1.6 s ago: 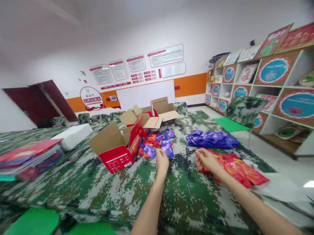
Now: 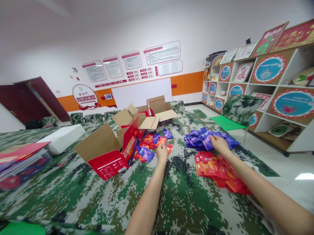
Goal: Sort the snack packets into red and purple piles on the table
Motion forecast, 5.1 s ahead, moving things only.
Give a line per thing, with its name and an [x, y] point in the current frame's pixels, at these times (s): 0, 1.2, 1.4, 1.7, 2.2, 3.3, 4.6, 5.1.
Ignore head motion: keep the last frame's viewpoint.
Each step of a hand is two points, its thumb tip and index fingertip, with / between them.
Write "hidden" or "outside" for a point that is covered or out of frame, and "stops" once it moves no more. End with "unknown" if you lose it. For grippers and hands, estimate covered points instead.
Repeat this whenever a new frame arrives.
red snack packet: [168, 149] [167, 154] [178, 154] [195, 165] [201, 169] [203, 184] [205, 193] hidden
red snack packet: hidden [161, 143] [161, 143] [161, 143] [161, 143] [161, 143] [197, 168] [204, 174]
left hand: [162, 143]/[166, 147] [169, 155]/[165, 154] [179, 155]/[175, 154] [193, 161]/[193, 163] [195, 165]/[198, 164] [194, 167]/[193, 164] [201, 173]/[197, 170] [204, 182]/[207, 188]
right hand: [211, 137]/[210, 140] [206, 145]/[208, 144] [193, 157]/[193, 158] [196, 151]/[194, 155] [202, 153]/[202, 157] [205, 170]/[202, 164] [201, 157]/[198, 158] [205, 157]/[201, 161]

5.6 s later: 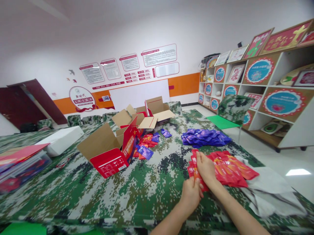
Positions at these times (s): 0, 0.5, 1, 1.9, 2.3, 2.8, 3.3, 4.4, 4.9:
red snack packet: [197, 169] [195, 175] [191, 176] [188, 178] stops
purple snack packet: [146, 152] [146, 152] [146, 152] [145, 151] [146, 148] [159, 150] [182, 142] hidden hidden
purple snack packet: [166, 133] [166, 133] [166, 133] [166, 133] [166, 133] [166, 133] [166, 133] [165, 132] [172, 138]
left hand: [197, 177]/[203, 188] [189, 176]/[195, 189] [182, 170]/[187, 180] [151, 150]/[142, 146] [150, 151]/[145, 145] [161, 151]/[157, 144] [182, 140]/[183, 143] [173, 138]/[171, 132] [177, 145]/[176, 142]
right hand: [198, 154]/[196, 159] [197, 160]/[197, 160] [197, 160]/[196, 160] [195, 159]/[194, 159] [195, 160]/[193, 160] [190, 155]/[189, 154] [186, 141]/[184, 144] unknown

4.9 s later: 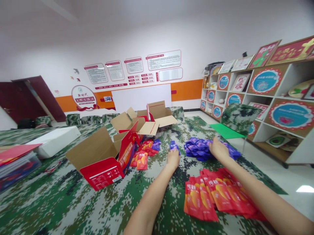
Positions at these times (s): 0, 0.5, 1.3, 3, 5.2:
purple snack packet: [174, 148] [174, 154] [182, 173] [202, 146] hidden
purple snack packet: [156, 145] [156, 145] [156, 145] [156, 145] [177, 166]
left hand: [180, 156]/[179, 152] [175, 160]/[177, 156] [178, 172]/[178, 168] [172, 168]/[176, 166] [176, 168]/[175, 169]
right hand: [210, 143]/[213, 142] [213, 160]/[213, 158] [184, 164]/[183, 166] [204, 144]/[207, 144] unknown

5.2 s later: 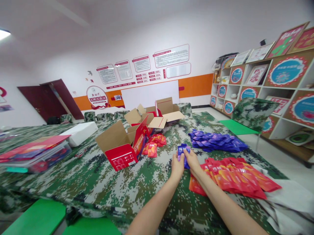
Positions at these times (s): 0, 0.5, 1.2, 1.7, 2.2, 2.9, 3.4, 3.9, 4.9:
purple snack packet: [184, 155] [184, 155] [182, 166] [183, 165] [182, 167] [203, 143] [208, 142] [214, 140] hidden
red snack packet: [152, 150] [152, 150] [152, 150] [152, 150] [152, 150] [152, 150] [152, 150] [151, 148] [198, 169]
left hand: [182, 154]/[182, 156] [184, 161]/[186, 161] [178, 150]/[179, 153] [179, 150]/[178, 149] unknown

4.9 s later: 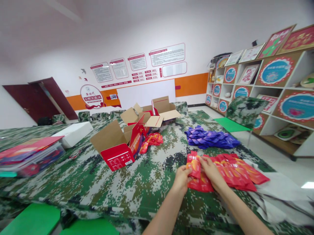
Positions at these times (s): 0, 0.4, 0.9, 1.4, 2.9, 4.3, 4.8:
red snack packet: [194, 165] [201, 169] [203, 174] [204, 169] [198, 170] hidden hidden
red snack packet: hidden hidden [157, 138] [157, 138] hidden [197, 161] [200, 168]
left hand: [194, 168]/[192, 168] [197, 166]/[199, 174] [197, 164]/[199, 165] [200, 163]/[202, 163] unknown
right hand: [200, 158]/[200, 158] [204, 161]/[203, 165] [206, 164]/[205, 164] [210, 165]/[208, 158] [208, 167]/[205, 163] [198, 154]/[196, 158] [202, 162]/[200, 166]

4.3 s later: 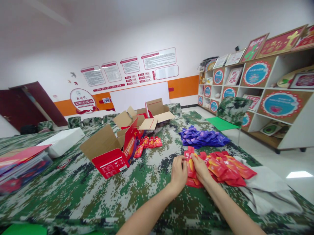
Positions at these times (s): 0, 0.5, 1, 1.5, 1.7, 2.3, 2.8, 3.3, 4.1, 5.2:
red snack packet: [190, 161] [193, 167] [202, 168] [198, 169] [198, 169] hidden hidden hidden hidden hidden
red snack packet: [158, 142] [158, 142] [158, 142] [158, 141] [161, 142] [188, 157] [194, 160] [199, 166] [207, 169] [203, 168]
left hand: [186, 163]/[189, 161] [188, 153]/[190, 159] [175, 155]/[178, 153] [161, 143]/[159, 140] [165, 146]/[162, 143] [181, 162]/[184, 153] [194, 167]/[192, 162] [201, 172]/[201, 170] [214, 189]/[201, 167] [174, 152]/[170, 146]
right hand: [191, 154]/[190, 158] [195, 161]/[194, 166] [207, 163]/[208, 158] [204, 162]/[204, 161] [201, 163]/[201, 163] [188, 151]/[188, 153] [198, 154]/[197, 153] [201, 151]/[199, 156] [208, 154]/[210, 153] [209, 164]/[209, 158]

